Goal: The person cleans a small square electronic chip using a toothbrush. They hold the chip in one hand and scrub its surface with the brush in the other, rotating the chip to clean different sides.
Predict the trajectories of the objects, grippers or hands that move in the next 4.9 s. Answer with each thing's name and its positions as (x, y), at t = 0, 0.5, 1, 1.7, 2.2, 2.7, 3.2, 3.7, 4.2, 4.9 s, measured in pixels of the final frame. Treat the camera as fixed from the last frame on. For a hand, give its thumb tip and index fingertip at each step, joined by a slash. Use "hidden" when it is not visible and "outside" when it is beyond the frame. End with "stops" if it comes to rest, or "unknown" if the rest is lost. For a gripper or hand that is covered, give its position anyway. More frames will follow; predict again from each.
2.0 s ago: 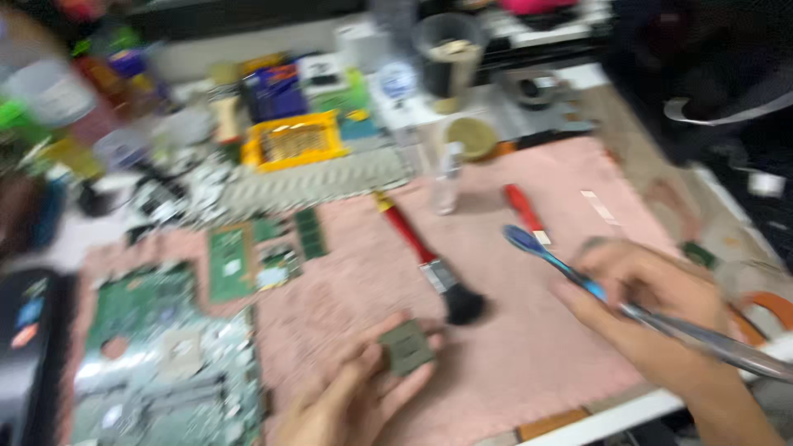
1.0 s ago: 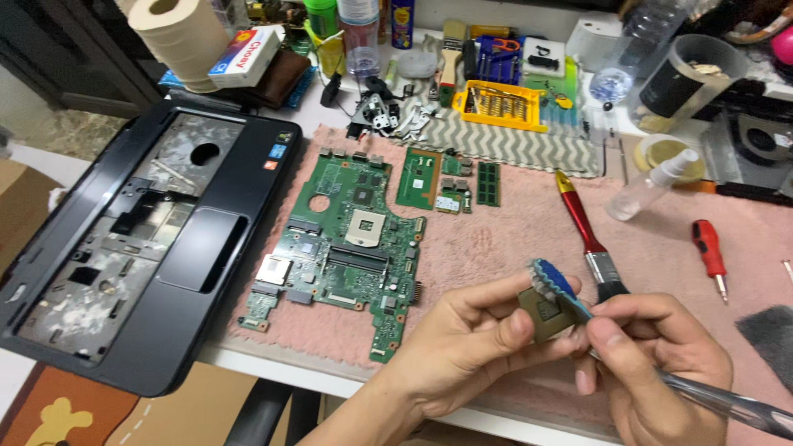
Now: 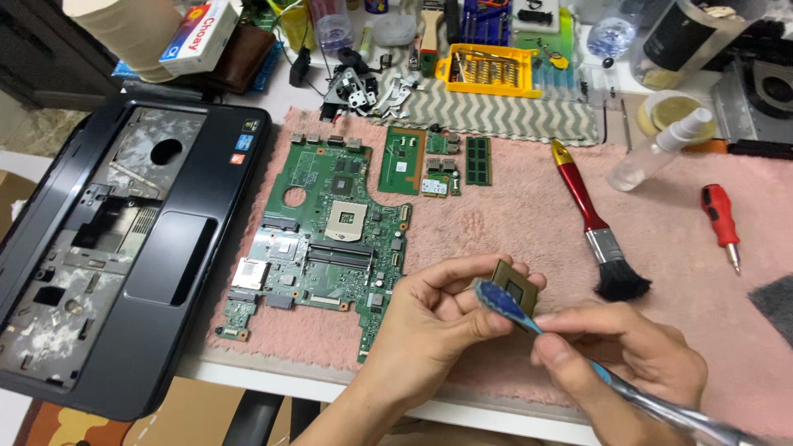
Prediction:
square CPU chip: (514, 291) (510, 300) (506, 298) (493, 293) (471, 282) (485, 291) (495, 298) (475, 281) (486, 283) (474, 271)
blue and silver toothbrush: (607, 377) (613, 377) (612, 374) (647, 375) (637, 375) (621, 359) (643, 362) (650, 371) (623, 353) (664, 378)
left hand: (509, 324)/(503, 264) (503, 327)/(502, 271) (499, 325)/(500, 267) (477, 312)/(490, 263) (459, 299)/(470, 250) (473, 313)/(480, 258) (489, 323)/(493, 267) (464, 304)/(471, 254) (476, 300)/(484, 252) (465, 290)/(471, 242)
right hand: (544, 339)/(543, 320) (537, 339)/(535, 327) (536, 334)/(534, 326) (569, 327)/(567, 330) (561, 330)/(574, 342) (547, 319)/(549, 319) (560, 318)/(569, 327) (567, 321)/(575, 341) (551, 310)/(554, 320) (581, 323)/(586, 343)

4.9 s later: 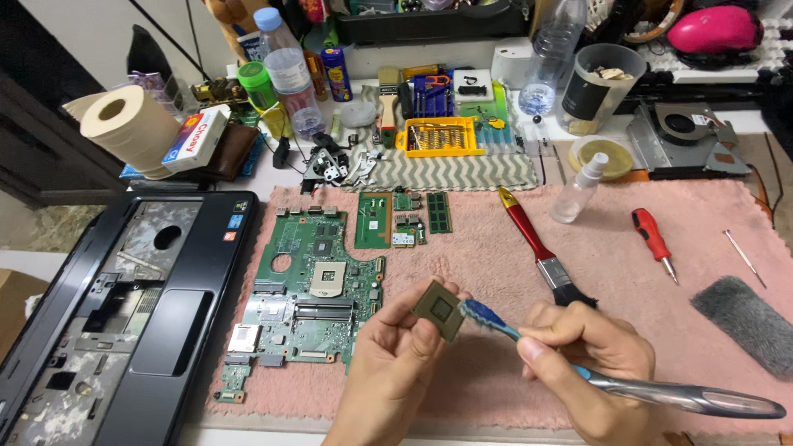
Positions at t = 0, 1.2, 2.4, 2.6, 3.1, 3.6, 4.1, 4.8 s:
square CPU chip: (440, 310) (425, 298) (427, 305) (440, 311) (453, 329) (432, 301) (437, 309) (445, 317)
blue and silver toothbrush: (598, 380) (578, 372) (563, 366) (525, 379) (551, 372) (538, 369) (560, 365) (563, 368)
left hand: (431, 327)/(437, 284) (422, 315)/(435, 274) (423, 315)/(436, 286) (429, 336)/(427, 292) (449, 350)/(458, 301) (426, 321)/(430, 284) (434, 327)/(433, 286) (432, 338)/(446, 289)
right hand: (527, 342)/(535, 360) (511, 342)/(518, 353) (504, 342)/(503, 346) (473, 362)/(477, 369) (502, 359)/(480, 336) (488, 356)/(479, 355) (509, 351)/(497, 340) (511, 349)/(513, 349)

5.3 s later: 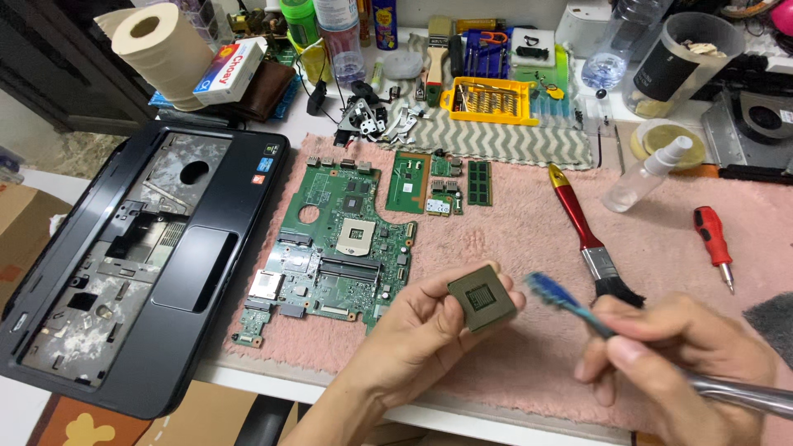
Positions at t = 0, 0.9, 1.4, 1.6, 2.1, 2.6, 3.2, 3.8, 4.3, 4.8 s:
square CPU chip: (481, 297) (500, 317) (452, 264) (459, 277) (474, 293) (477, 297) (479, 299) (478, 300) (486, 307) (489, 312)
blue and silver toothbrush: (669, 369) (601, 371) (654, 388) (656, 369) (634, 378) (633, 382) (632, 410) (641, 417) (649, 416) (651, 411)
left hand: (455, 309)/(493, 271) (477, 326)/(500, 284) (423, 270)/(470, 242) (427, 282)/(482, 259) (441, 301)/(492, 262) (440, 300)/(498, 267) (450, 312)/(495, 264) (444, 313)/(495, 264) (451, 315)/(504, 274) (455, 324)/(513, 275)
right hand: (615, 346)/(611, 335) (547, 337)/(544, 315) (590, 347)/(589, 341) (614, 342)/(608, 324) (606, 361)/(604, 324) (609, 361)/(609, 330) (605, 392)/(570, 353) (616, 400)/(575, 375) (628, 404)/(601, 357) (632, 397)/(607, 352)

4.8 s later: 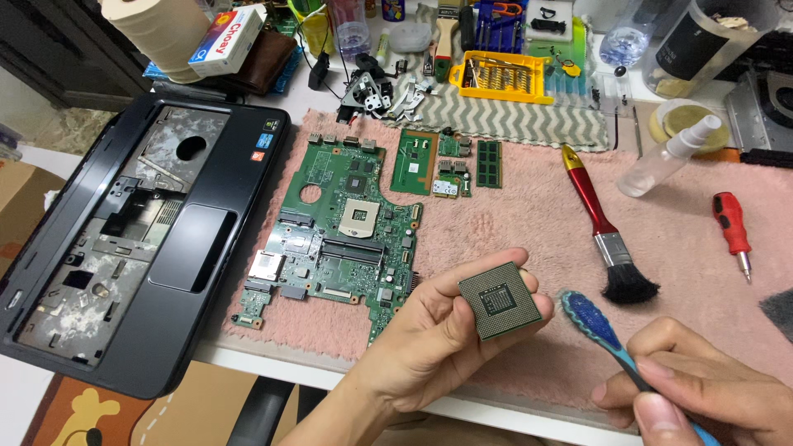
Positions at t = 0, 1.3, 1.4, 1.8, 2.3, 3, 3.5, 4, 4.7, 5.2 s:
square CPU chip: (499, 300) (495, 298) (494, 301) (497, 312) (485, 289) (502, 313) (496, 297) (499, 315) (484, 297) (511, 320)
blue and silver toothbrush: (667, 405) (651, 425) (654, 428) (654, 431) (629, 434) (645, 404) (618, 423) (655, 428) (666, 417) (621, 382)
left hand: (464, 312)/(524, 261) (460, 313)/(513, 259) (456, 309)/(520, 264) (459, 312)/(526, 277) (450, 296)/(510, 253) (468, 315)/(534, 279) (464, 306)/(521, 261) (462, 327)/(531, 278) (447, 307)/(510, 259) (490, 339)/(528, 278)
right hand: (645, 390)/(622, 343) (621, 428)/(594, 382) outside outside/(625, 403) (633, 439)/outside (601, 390)/(619, 336) (584, 388)/(556, 370) (627, 405)/(614, 343) (628, 374)/(571, 380) (540, 357)/(543, 356)

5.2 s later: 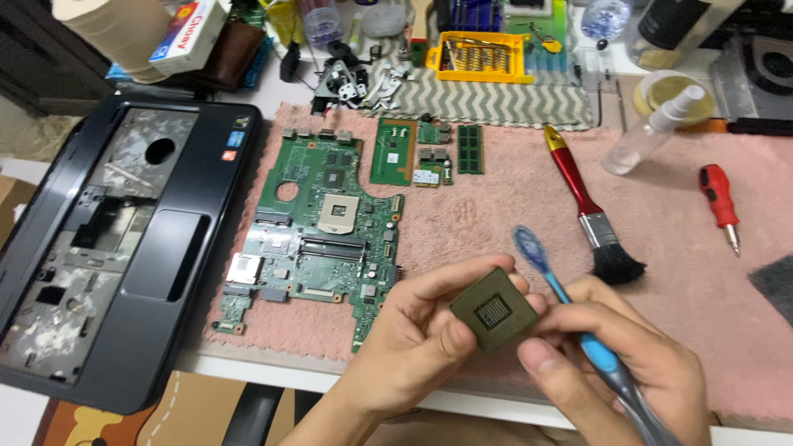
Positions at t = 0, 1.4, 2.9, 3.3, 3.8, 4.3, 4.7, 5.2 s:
square CPU chip: (493, 310) (500, 320) (509, 315) (514, 318) (516, 315) (503, 287) (489, 297) (420, 241)
blue and silver toothbrush: (607, 367) (686, 336) (643, 350) (628, 344) (627, 345) (650, 355) (573, 362) (585, 378)
left hand: (468, 333)/(509, 266) (480, 341)/(507, 279) (486, 336)/(511, 269) (503, 350)/(508, 277) (512, 351)/(501, 286) (501, 317)/(479, 270) (488, 305)/(459, 293) (414, 243)/(391, 240)
right hand: (525, 346)/(528, 344) (603, 302)/(586, 311) (572, 314)/(544, 311) (566, 306)/(547, 319) (552, 321)/(538, 305) (593, 300)/(602, 243) (525, 320)/(543, 325) (534, 333)/(550, 354)

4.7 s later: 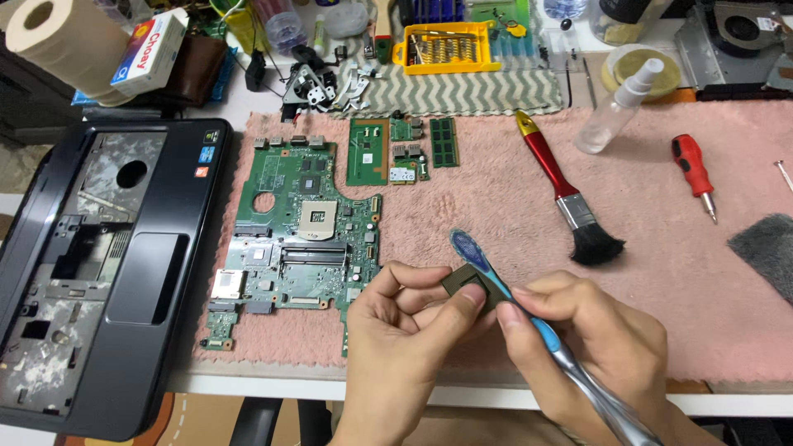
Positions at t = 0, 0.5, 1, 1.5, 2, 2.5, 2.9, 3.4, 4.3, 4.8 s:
square CPU chip: (472, 289) (400, 239) (470, 279) (403, 243) (467, 278) (407, 247) (464, 276) (444, 253) (462, 260) (452, 252)
blue and silver toothbrush: (555, 346) (569, 360) (560, 335) (560, 351) (554, 340) (561, 367) (559, 343) (565, 353) (521, 343) (522, 342)
left hand: (472, 297)/(443, 287) (394, 242)/(371, 241) (470, 285)/(445, 275) (399, 248)/(373, 241) (465, 284)/(438, 268) (405, 252)/(376, 244) (462, 283)/(436, 264) (440, 262)/(438, 228) (402, 245)/(455, 230) (406, 241)/(451, 226)
right hand: (506, 309)/(524, 311) (517, 321)/(535, 339) (510, 296)/(518, 293) (514, 308)/(527, 332) (505, 297)/(521, 305) (513, 320)/(528, 341) (515, 299)/(529, 305) (521, 305)/(538, 317) (481, 304)/(493, 305) (478, 318)/(493, 327)

